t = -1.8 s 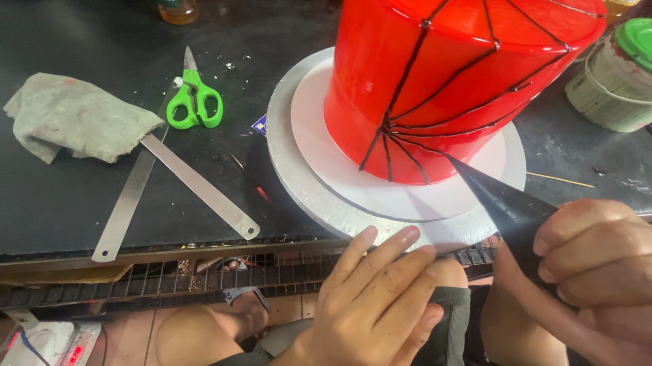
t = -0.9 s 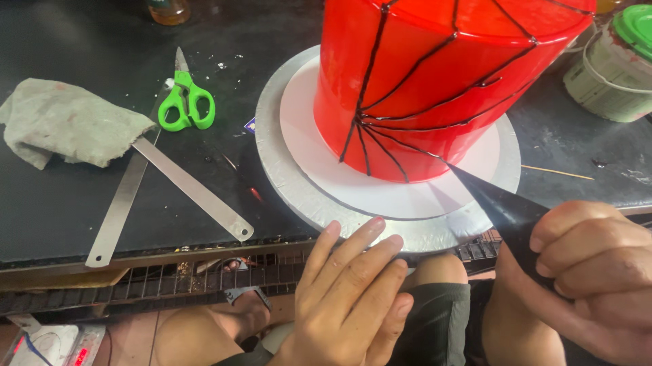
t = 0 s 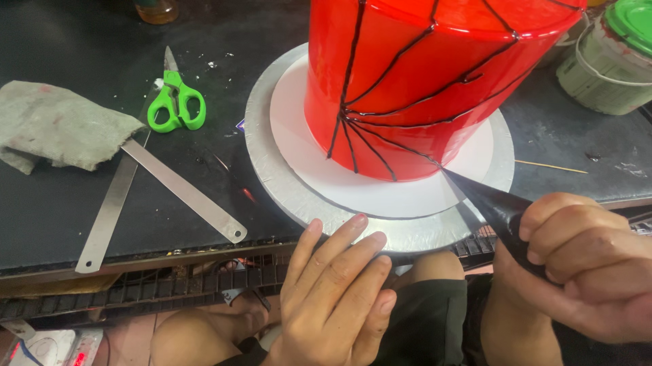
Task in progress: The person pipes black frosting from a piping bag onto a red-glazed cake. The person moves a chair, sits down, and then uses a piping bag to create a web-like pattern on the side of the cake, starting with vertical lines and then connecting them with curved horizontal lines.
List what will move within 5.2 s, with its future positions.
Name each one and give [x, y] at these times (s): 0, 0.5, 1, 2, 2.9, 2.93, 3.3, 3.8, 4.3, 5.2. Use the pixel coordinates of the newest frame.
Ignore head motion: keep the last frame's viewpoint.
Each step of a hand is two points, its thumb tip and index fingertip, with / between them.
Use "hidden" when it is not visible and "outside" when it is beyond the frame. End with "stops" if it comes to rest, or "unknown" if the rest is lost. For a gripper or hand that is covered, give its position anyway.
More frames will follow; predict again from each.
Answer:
black frosting piping bag: [503, 215] [549, 222] [579, 227] [557, 345] [384, 290] [383, 290] [381, 288] [383, 296] [377, 288] [349, 280]
silver cake turntable: [379, 228] [411, 223] stops
left hand: [390, 292]/[382, 260] [392, 289]/[382, 259] [389, 288]/[381, 258] outside/[582, 313] [387, 302]/[381, 281] [388, 302]/[379, 280] [382, 286]/[387, 269] [391, 290]/[394, 289] [388, 282]/[390, 294] [353, 248]/[358, 260]
right hand: [499, 253]/[556, 284] [617, 227]/[636, 254] outside/[643, 273] [493, 301]/[492, 314] [360, 294]/[354, 272] [360, 293]/[354, 273] [355, 290]/[356, 281] [359, 291]/[345, 259] [351, 292]/[339, 266] [337, 295]/[330, 280]

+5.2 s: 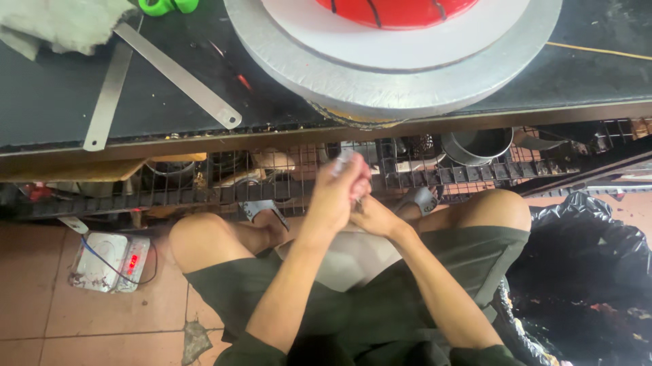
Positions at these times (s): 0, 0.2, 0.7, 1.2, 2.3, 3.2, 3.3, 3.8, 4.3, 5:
black frosting piping bag: [354, 198] [359, 204] [394, 204] [471, 239] outside [642, 41] [634, 45] [622, 57] [607, 49] [637, 64]
red glazed cake on white board: [395, 12] [395, 12] [395, 12] [395, 12] [395, 12] outside outside outside outside outside
silver cake turntable: [392, 91] [392, 91] [392, 91] [392, 91] [392, 91] [372, 94] [374, 96] [363, 98] [368, 98] [372, 105]
left hand: [356, 162]/[361, 175] [318, 144]/[323, 158] [453, 261]/[439, 227] [422, 252]/[419, 236] [428, 157]/[429, 115] [453, 143]/[456, 126] [445, 146]/[451, 127] [439, 148]/[440, 126] [433, 152]/[436, 128] [380, 149]/[375, 133]
right hand: [345, 215]/[340, 201] [342, 220]/[331, 204] [364, 202]/[362, 199] [568, 216]/[521, 247] outside outside outside outside outside outside

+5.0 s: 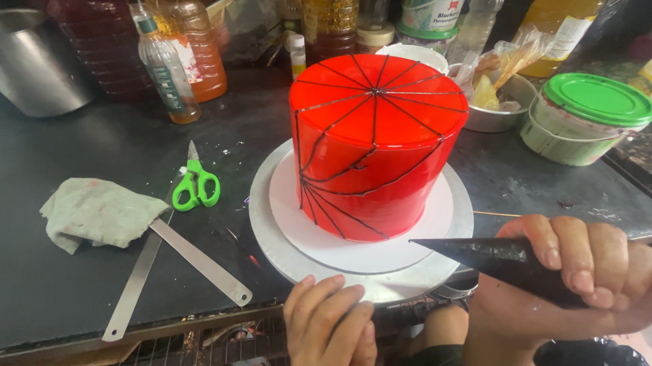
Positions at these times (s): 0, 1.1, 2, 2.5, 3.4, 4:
black frosting piping bag: [506, 261] [513, 263] [515, 267] [516, 268] [478, 299] [543, 304]
left hand: [370, 319]/[365, 305] [421, 334]/[416, 326] [386, 330]/[382, 314] [376, 331]/[373, 315] [407, 328]/[383, 297] [382, 318]/[364, 300]
right hand: [650, 284]/[597, 309] [625, 278]/[591, 303] [615, 273]/[592, 298] [603, 273]/[585, 297] [565, 273]/[558, 293] [597, 288]/[603, 309]

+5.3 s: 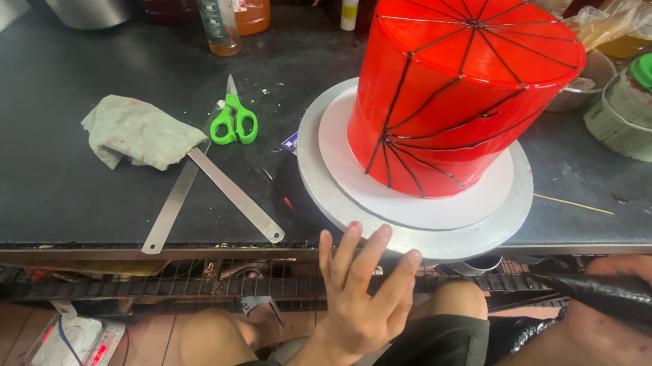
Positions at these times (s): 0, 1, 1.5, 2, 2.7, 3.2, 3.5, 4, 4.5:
black frosting piping bag: hidden [607, 234] [610, 204] [617, 227] [607, 224] [565, 172] [568, 165] [550, 165] [558, 168]
red glazed cake on white board: [448, 100] [444, 95] [445, 97] [458, 87] stops
left hand: [413, 277]/[418, 254] [453, 287]/[458, 272] [460, 281]/[466, 270] [497, 304]/[498, 265] [543, 323]/[544, 275] [570, 286]/[598, 253] [590, 326]/[591, 246] [579, 322]/[588, 244] [581, 323]/[586, 247]

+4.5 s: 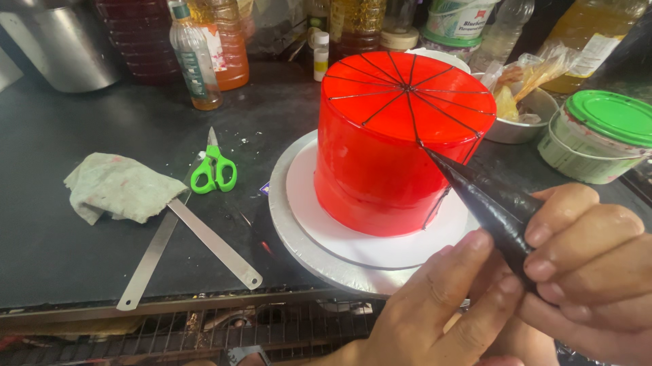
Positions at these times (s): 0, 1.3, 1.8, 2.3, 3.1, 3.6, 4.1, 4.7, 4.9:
black frosting piping bag: [494, 208] [500, 224] [502, 229] [505, 235] [505, 242] [508, 245] [529, 263] [520, 262] [520, 261]
left hand: [518, 358]/[505, 287] [502, 299]/[509, 292] [503, 307]/[508, 296] [510, 306]/[511, 298] [511, 329]/[518, 301] [509, 328]/[514, 306] [459, 335]/[454, 300] [458, 336]/[452, 310] [461, 336]/[454, 315]
right hand: [508, 296]/[566, 311] [513, 305]/[579, 325] [507, 315]/[577, 325] [509, 316]/[580, 323] [504, 309]/[585, 320] [508, 317]/[588, 328] [562, 316]/[579, 321] [642, 365]/[593, 338] outside/[598, 335]

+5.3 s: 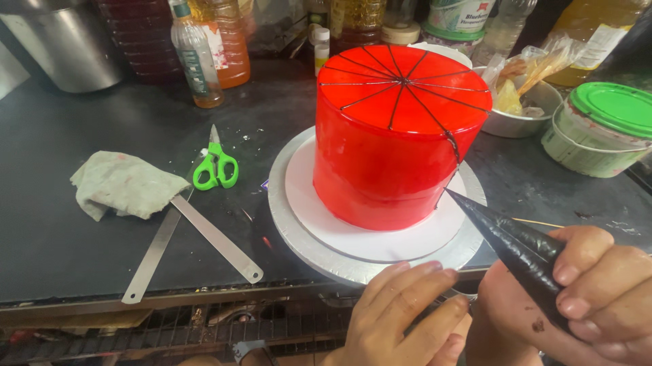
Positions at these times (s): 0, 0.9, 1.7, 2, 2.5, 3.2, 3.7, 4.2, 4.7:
black frosting piping bag: [517, 249] [484, 185] [485, 188] [484, 192] [484, 201] [490, 215] [502, 222] [506, 227] [510, 229]
left hand: [461, 325]/[457, 301] [506, 350]/[469, 255] [501, 354]/[464, 260] [493, 358]/[466, 268] [481, 363]/[470, 273] [482, 321]/[482, 278] [478, 299]/[486, 279] [490, 298]/[498, 280] [498, 293]/[505, 274]
right hand: [626, 350]/[599, 335] [497, 274]/[556, 280] [501, 281]/[563, 290] [502, 290]/[556, 292] [497, 286]/[553, 293] [501, 302]/[558, 318] [516, 302]/[555, 325] [512, 309]/[573, 313] [520, 304]/[573, 307]

